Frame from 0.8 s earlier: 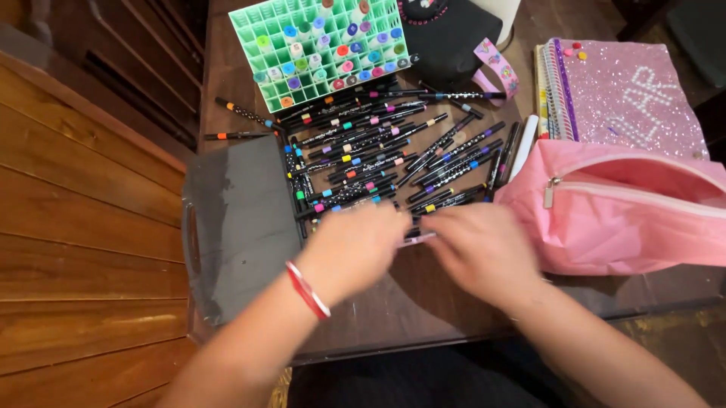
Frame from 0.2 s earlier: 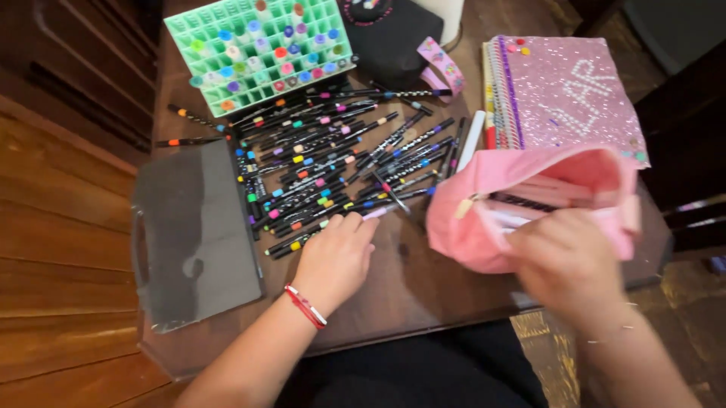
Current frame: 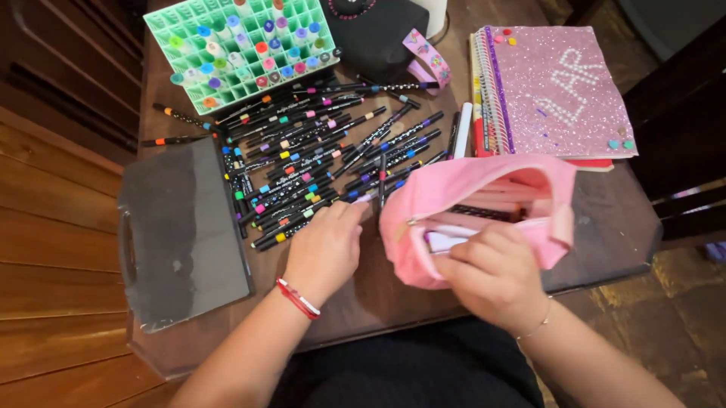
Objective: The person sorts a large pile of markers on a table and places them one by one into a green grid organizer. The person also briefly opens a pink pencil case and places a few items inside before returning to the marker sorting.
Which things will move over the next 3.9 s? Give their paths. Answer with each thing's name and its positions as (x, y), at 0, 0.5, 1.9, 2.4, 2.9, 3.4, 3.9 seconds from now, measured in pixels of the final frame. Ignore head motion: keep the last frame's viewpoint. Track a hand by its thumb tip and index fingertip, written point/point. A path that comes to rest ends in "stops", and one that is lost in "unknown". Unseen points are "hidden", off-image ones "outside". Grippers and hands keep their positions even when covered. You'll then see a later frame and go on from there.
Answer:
pink pencil case: (479, 219) (493, 219) (483, 216) (484, 231) (474, 240) (469, 249) (463, 242)
light pink pen: (361, 201) (338, 217) stops
left hand: (357, 231)/(365, 208) (426, 220)/(459, 181) (432, 228)/(416, 199) (429, 269)/(413, 254) (426, 296)/(415, 283) (419, 290)/(406, 275) (410, 277)/(393, 272)
right hand: (449, 258)/(439, 263) (480, 202)/(479, 184) (469, 229)/(451, 194) (471, 242)/(465, 230) (450, 272)/(438, 254) (448, 272)/(425, 254) (439, 259)/(427, 240)

